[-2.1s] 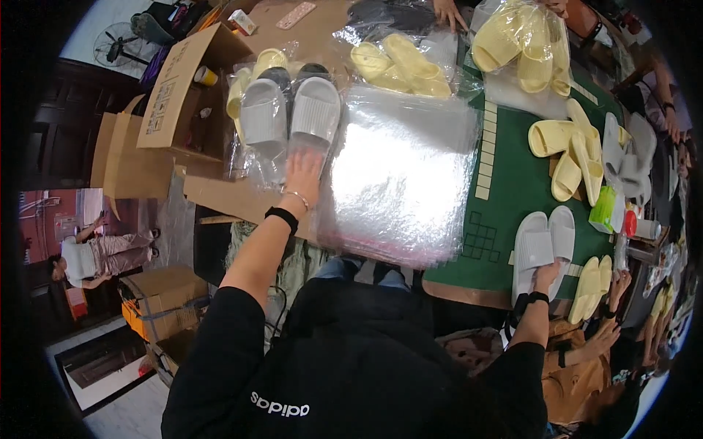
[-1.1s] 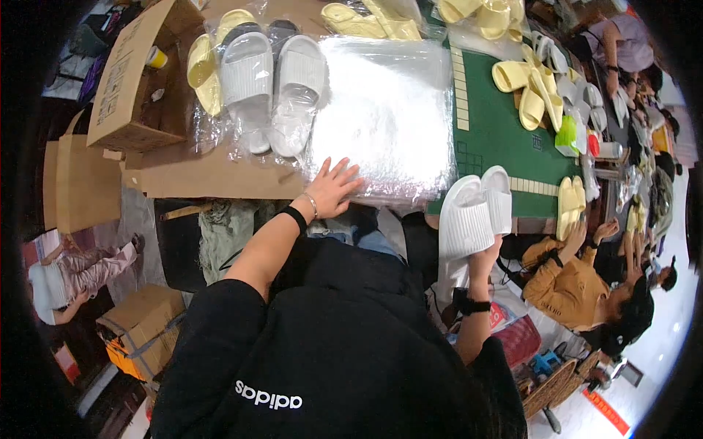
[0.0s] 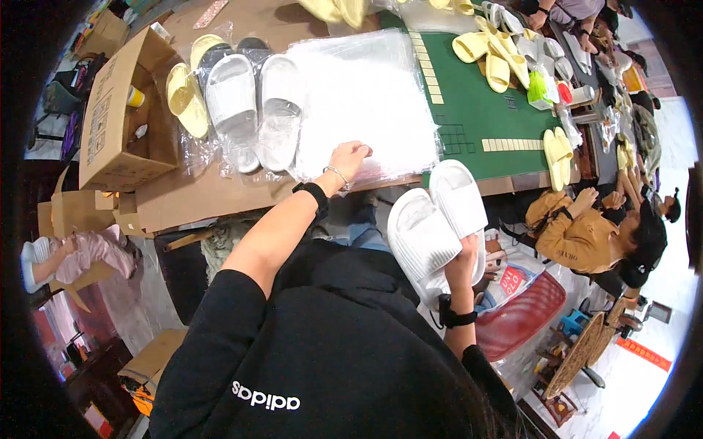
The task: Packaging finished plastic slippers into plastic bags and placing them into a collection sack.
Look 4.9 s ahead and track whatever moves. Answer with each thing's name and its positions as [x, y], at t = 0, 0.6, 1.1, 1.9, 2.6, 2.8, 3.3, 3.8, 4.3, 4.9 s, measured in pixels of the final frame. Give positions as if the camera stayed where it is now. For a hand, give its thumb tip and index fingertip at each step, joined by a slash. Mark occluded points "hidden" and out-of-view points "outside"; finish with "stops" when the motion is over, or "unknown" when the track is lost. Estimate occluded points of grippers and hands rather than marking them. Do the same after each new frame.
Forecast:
pair of white slippers: [437, 228] [422, 205] [395, 147] [341, 82] [263, 103] [264, 112] [240, 97] [240, 101] [255, 99] [260, 69]
clear plastic bag: [362, 112] [374, 128] [397, 149] [357, 98] [274, 116] [269, 126] [243, 111] [243, 113] [261, 109] [271, 84]
stack of bagged white and black slippers: [255, 108] [255, 108] [255, 108] [255, 108] [255, 108] [240, 92] [254, 126] [249, 128] [259, 118] [264, 90]
left hand: [366, 148]/[368, 151] [395, 172]/[402, 159] [439, 212]/[451, 196] [322, 160]/[274, 154] [239, 143]/[224, 138] [250, 145]/[235, 134] [216, 143]/[205, 143] [230, 150]/[222, 159] [240, 148]/[232, 137] [242, 113]/[238, 113]
right hand: [447, 243]/[451, 232] [430, 211]/[429, 204] [409, 161]/[417, 146] [345, 120]/[346, 105] [321, 133]/[329, 119] [307, 139]/[312, 123] [270, 124]/[291, 106] [280, 118]/[288, 110] [290, 117]/[286, 107] [299, 89]/[292, 95]

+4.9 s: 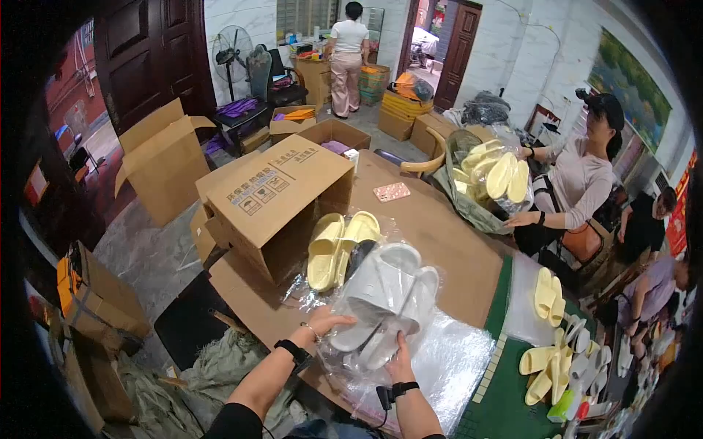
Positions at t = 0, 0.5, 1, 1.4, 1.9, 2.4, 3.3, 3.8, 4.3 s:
pair of white slippers: [389, 296] [393, 323] [384, 331] [306, 337] [296, 347] [257, 383] [306, 417] [325, 422] [308, 422]
clear plastic bag: [384, 307] [389, 335] [381, 344] [309, 348] [298, 359] [260, 392] [310, 423] [326, 422] [310, 425]
stack of bagged white and black slippers: [378, 314] [366, 336] [346, 337] [301, 364] [288, 371] [248, 404] [308, 417] [309, 425] [297, 434]
green woven sack: [225, 379] [225, 379] [225, 379] [225, 379] [225, 379] [225, 379] [225, 379] [237, 367] [232, 380]
left hand: [354, 322]/[349, 312] [356, 358]/[353, 342] [340, 383]/[324, 362] [282, 379]/[276, 370] [267, 382]/[274, 375] [242, 427]/[251, 419] [274, 429]/[277, 436] [270, 404]/[262, 389] outside/[291, 433]
right hand: [399, 333]/[390, 328] [407, 356]/[392, 349] [390, 368]/[380, 358] [340, 360]/[344, 353] [325, 376]/[327, 370] [286, 414]/[287, 407] [325, 423]/[330, 428] [342, 390]/[341, 397] [327, 430]/[328, 437]

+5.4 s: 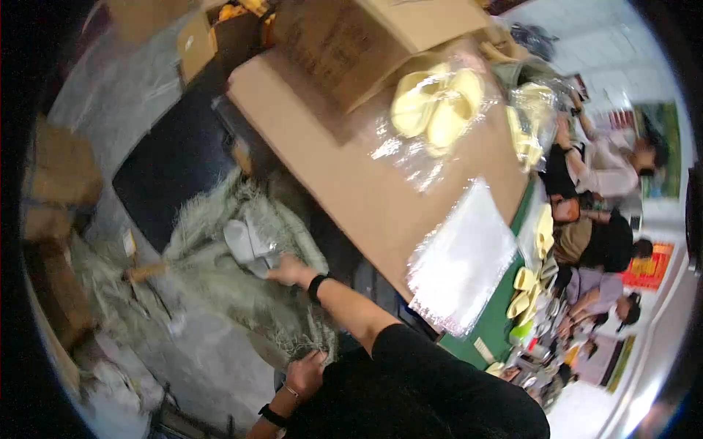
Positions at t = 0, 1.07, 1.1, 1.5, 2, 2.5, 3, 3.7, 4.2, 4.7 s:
bagged yellow slippers: [437, 106] [437, 106] [437, 106] [441, 102] [426, 100] [445, 115] [481, 180] [294, 205] [274, 271] [262, 254]
green woven sack: [247, 274] [283, 272] [285, 270] [310, 257] [282, 238] [274, 250] [260, 264] [208, 298] [228, 300] [252, 289]
left hand: [324, 366]/[325, 355] [300, 294]/[298, 283] [300, 293]/[298, 281] [301, 292]/[298, 282] [302, 295]/[292, 286] [312, 299]/[297, 286] [321, 311]/[313, 303] [353, 345]/[347, 327] [342, 355]/[342, 346] [344, 354]/[342, 350]
right hand: [269, 275]/[282, 259] [392, 220]/[390, 212] [399, 210]/[397, 202] [438, 137]/[442, 152] [435, 127]/[438, 141] [450, 142]/[444, 137] [488, 218]/[476, 206] [355, 235]/[336, 223] [289, 269]/[299, 262] [306, 253]/[318, 236]

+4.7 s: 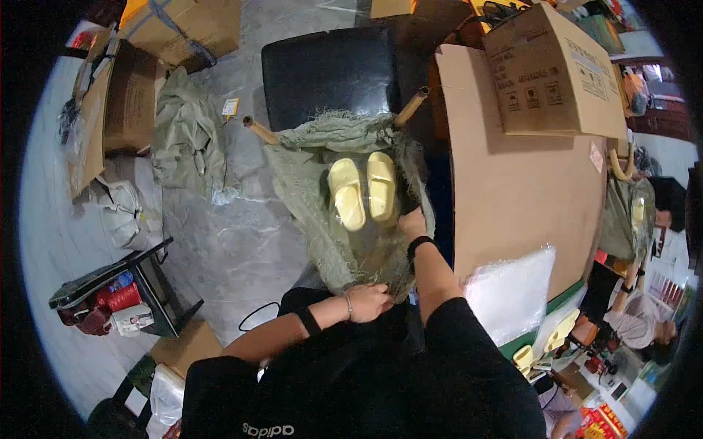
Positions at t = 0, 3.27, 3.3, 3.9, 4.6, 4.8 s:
green woven sack: [349, 209] hidden hidden [410, 197] stops
left hand: [388, 307]/[385, 304] outside outside [492, 386]/[499, 385] [467, 291]/[490, 285] [474, 291]/[487, 290]
right hand: [399, 214]/[415, 208] [455, 369]/[459, 372] [454, 368]/[459, 371] [446, 366]/[449, 371] [449, 358]/[450, 361] [448, 359]/[449, 362]

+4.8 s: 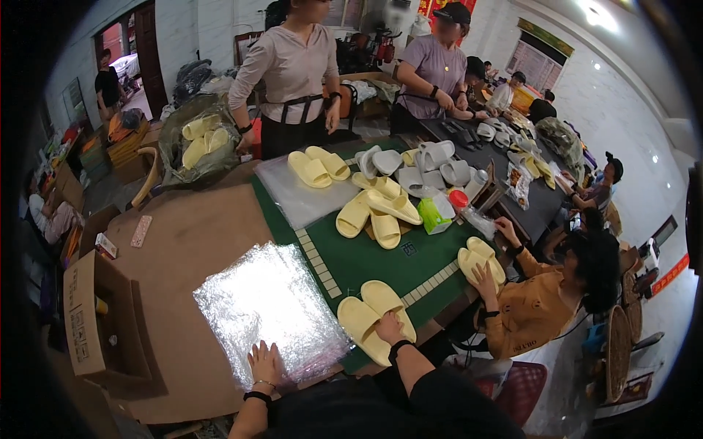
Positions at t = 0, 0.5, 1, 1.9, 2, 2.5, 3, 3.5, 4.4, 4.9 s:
pair of yellow slippers: [376, 319] [382, 315] [383, 316] [350, 334] [346, 333] [333, 321] [288, 301] [195, 312] [189, 328] [189, 328]
clear plastic bag: [270, 313] [264, 315] [250, 321] [253, 318] [251, 317] [272, 323] [286, 314] [196, 321] [196, 341] [196, 341]
left hand: [277, 360]/[272, 345] [275, 346]/[273, 338] [272, 331]/[270, 326] [291, 328]/[281, 317] [297, 329]/[286, 312] [310, 327]/[304, 311] [329, 347]/[325, 325] [201, 348]/[204, 337] [304, 359]/[293, 322] [311, 354]/[298, 316]
right hand: [377, 325]/[384, 316] [382, 321]/[390, 311] [388, 319]/[387, 307] [355, 334]/[348, 326] [350, 332]/[342, 325] [332, 324]/[325, 318] [309, 314]/[304, 305] [218, 362]/[208, 350] [372, 283]/[372, 286] [387, 256]/[389, 249]

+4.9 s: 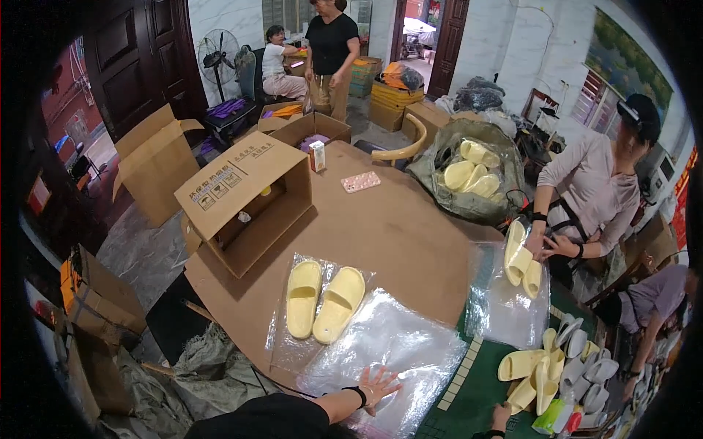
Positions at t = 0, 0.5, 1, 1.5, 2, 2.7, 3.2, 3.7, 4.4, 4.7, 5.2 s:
pair of yellow slippers: [521, 380] [521, 380] [525, 394] [495, 403] [485, 400] outside outside outside outside outside outside
clear plastic bag: [384, 360] [384, 360] [384, 360] [384, 360] [384, 360] [384, 360] [384, 360] [395, 360] stops
left hand: [374, 413]/[407, 385] [374, 413]/[408, 384] [371, 419]/[402, 390] [371, 411]/[399, 380] [374, 404]/[401, 388] [346, 409]/[378, 389] [342, 411]/[374, 394] [360, 391]/[378, 384] [352, 393]/[368, 378] [357, 393]/[378, 385] [391, 395]/[402, 384]
right hand: [500, 412]/[506, 409] [515, 406]/[518, 404] [511, 416]/[511, 413] [481, 437]/[488, 433] [489, 401]/[505, 395] outside outside outside outside outside outside

